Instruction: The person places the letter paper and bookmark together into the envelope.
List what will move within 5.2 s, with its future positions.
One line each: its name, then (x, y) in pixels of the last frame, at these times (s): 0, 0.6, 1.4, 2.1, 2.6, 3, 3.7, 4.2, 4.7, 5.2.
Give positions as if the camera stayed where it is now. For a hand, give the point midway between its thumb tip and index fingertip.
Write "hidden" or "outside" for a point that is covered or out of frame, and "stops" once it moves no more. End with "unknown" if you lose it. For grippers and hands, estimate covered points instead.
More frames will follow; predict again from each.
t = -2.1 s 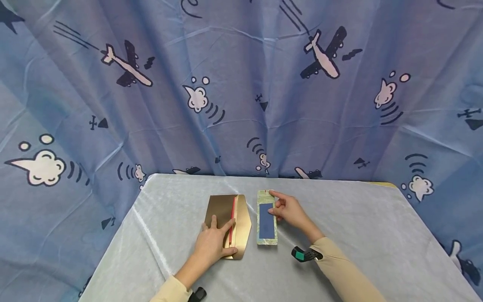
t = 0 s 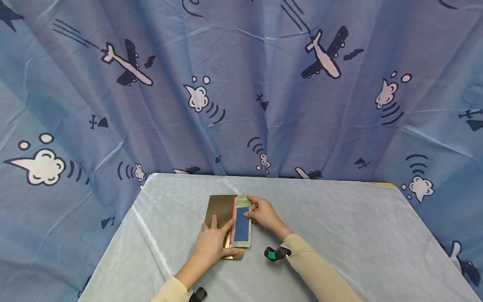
right hand: (253, 204) (251, 205) (248, 204) (250, 207) (253, 205) (251, 210) (251, 211) stops

